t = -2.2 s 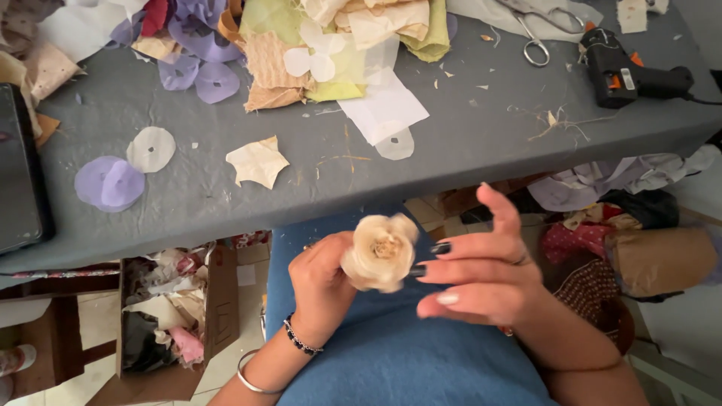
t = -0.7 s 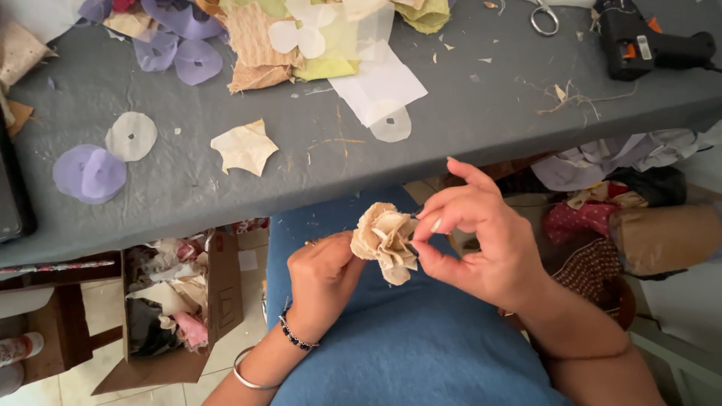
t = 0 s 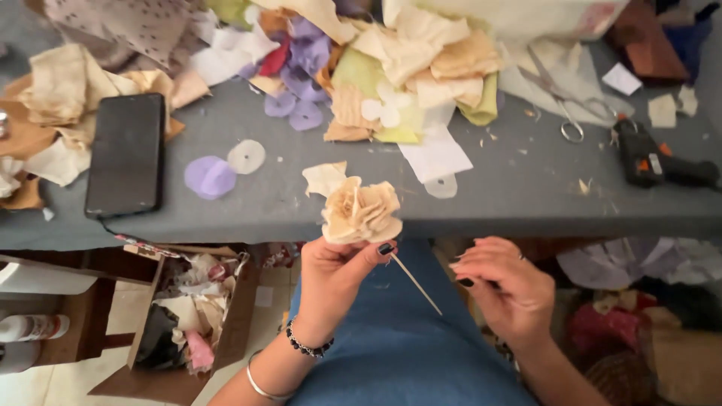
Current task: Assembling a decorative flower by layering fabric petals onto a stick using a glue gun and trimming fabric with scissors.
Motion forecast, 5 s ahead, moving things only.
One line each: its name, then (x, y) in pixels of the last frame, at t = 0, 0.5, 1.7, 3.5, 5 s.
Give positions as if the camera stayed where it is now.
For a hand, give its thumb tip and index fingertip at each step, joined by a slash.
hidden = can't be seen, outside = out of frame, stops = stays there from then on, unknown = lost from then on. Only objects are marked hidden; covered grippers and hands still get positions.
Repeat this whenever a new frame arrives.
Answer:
cream fabric flower on a stick: (362, 212) (355, 210) (373, 109) (333, 104) (333, 104)
large tea-stained cream fabric piece: (310, 14) (310, 14) (310, 14) (310, 14) outside
left hand: (388, 249)/(388, 246) (378, 241)/(384, 236) (367, 226)/(373, 207) (323, 197)/(326, 200) outside
right hand: (467, 275)/(461, 274) (434, 288)/(449, 284) (461, 174)/(473, 147) (448, 242)/(422, 239) (472, 237)/(445, 250)

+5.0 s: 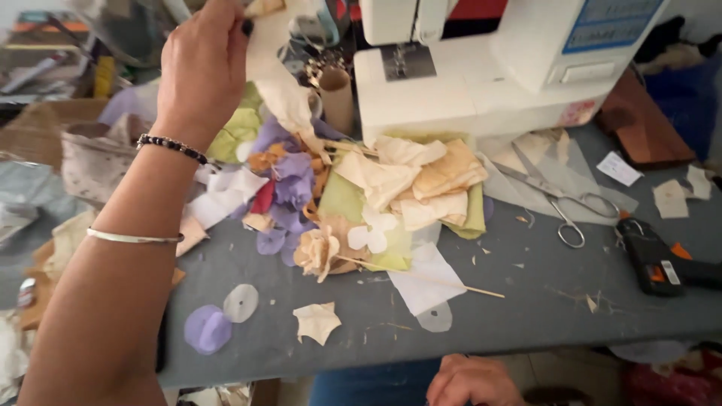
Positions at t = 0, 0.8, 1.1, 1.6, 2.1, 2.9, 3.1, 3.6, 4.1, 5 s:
large tea-stained cream fabric piece: (276, 73) (388, 356) (412, 327) (418, 312) (414, 324) (342, 268) (330, 255) (326, 259) (306, 242) (315, 259)
left hand: (239, 35)/(238, 38) outside (377, 374)/(335, 322) (373, 260)/(352, 300) (376, 365)/(386, 329) (315, 283)/(298, 211) (313, 280)/(289, 208) (313, 319)/(286, 241) (287, 312)/(253, 234) (299, 273)/(277, 200)
right hand: outside (431, 350)/(423, 273) (450, 332)/(448, 254) (462, 259)/(461, 264) (455, 252)/(443, 249) (580, 223)/(565, 195) (579, 224)/(569, 198) (563, 224)/(556, 216) (586, 219)/(580, 187) (573, 226)/(575, 189)

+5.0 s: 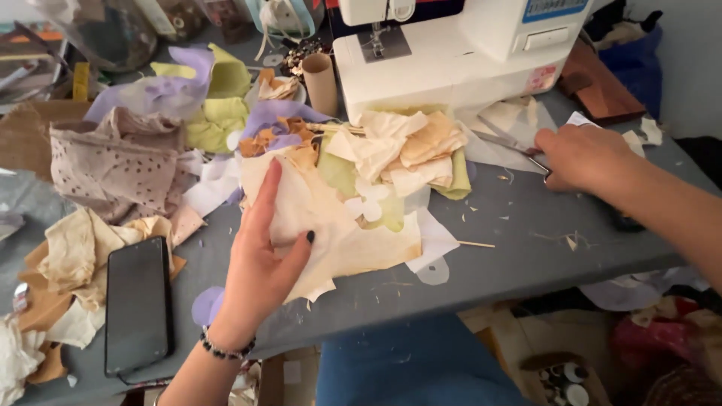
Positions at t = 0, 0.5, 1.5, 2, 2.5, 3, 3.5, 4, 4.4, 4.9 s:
large tea-stained cream fabric piece: (316, 223) (315, 164) (305, 147) (286, 143) (302, 156) (309, 159) (321, 162) (344, 139) (354, 130) (367, 156)
metal scissors: (525, 151) (556, 127) (408, 270) (414, 258) (414, 261) (413, 242) (416, 239) (420, 204) (427, 176) (424, 151)
left hand: (302, 236)/(275, 168) (310, 218)/(264, 120) (297, 191)/(190, 59) (280, 198)/(167, 65) (304, 214)/(215, 91) (295, 211)/(206, 109) (311, 212)/(248, 112) (327, 178)/(274, 76) (338, 173)/(296, 73) (341, 188)/(316, 84)
right hand: (548, 181)/(546, 149) (591, 161)/(600, 140) (419, 347)/(407, 294) (409, 321)/(419, 295) (434, 332)/(415, 291) (417, 312)/(424, 288) (428, 302)/(413, 266) (429, 252)/(404, 226) (415, 222)/(416, 218) (425, 213)/(398, 186)

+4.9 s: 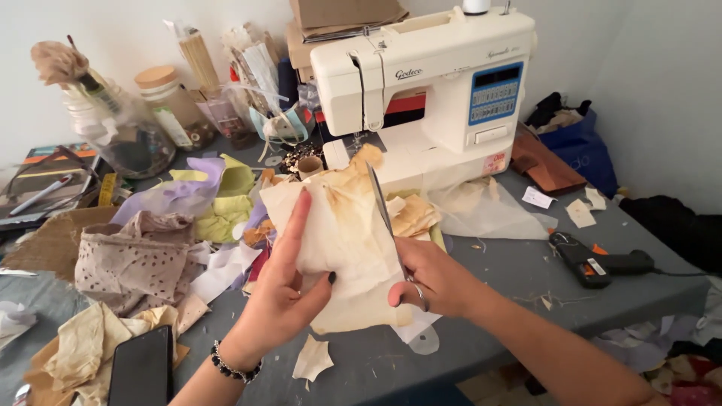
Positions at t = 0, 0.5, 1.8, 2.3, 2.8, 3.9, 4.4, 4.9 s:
cream fabric flower on a stick: hidden hidden (293, 316) (293, 316) (293, 316) (372, 188) (335, 304) (346, 311)
large tea-stained cream fabric piece: (344, 248) (339, 250) outside outside outside (352, 378) (325, 390) (346, 387)
metal scissors: (393, 239) (389, 236) (429, 223) stops
small star-shaped cream fabric scrap: (312, 359) (312, 359) (312, 359) (300, 367) (235, 264) (246, 261) stops
left hand: (325, 276)/(301, 196) (319, 277)/(300, 199) outside/(139, 385) unknown
right hand: (393, 293)/(376, 270) (385, 280)/(390, 269) (408, 260)/(408, 256) (326, 367)/(299, 368) (281, 251)/(229, 262) (435, 256)/(431, 253) (420, 346)/(424, 298) (422, 335)/(416, 321)

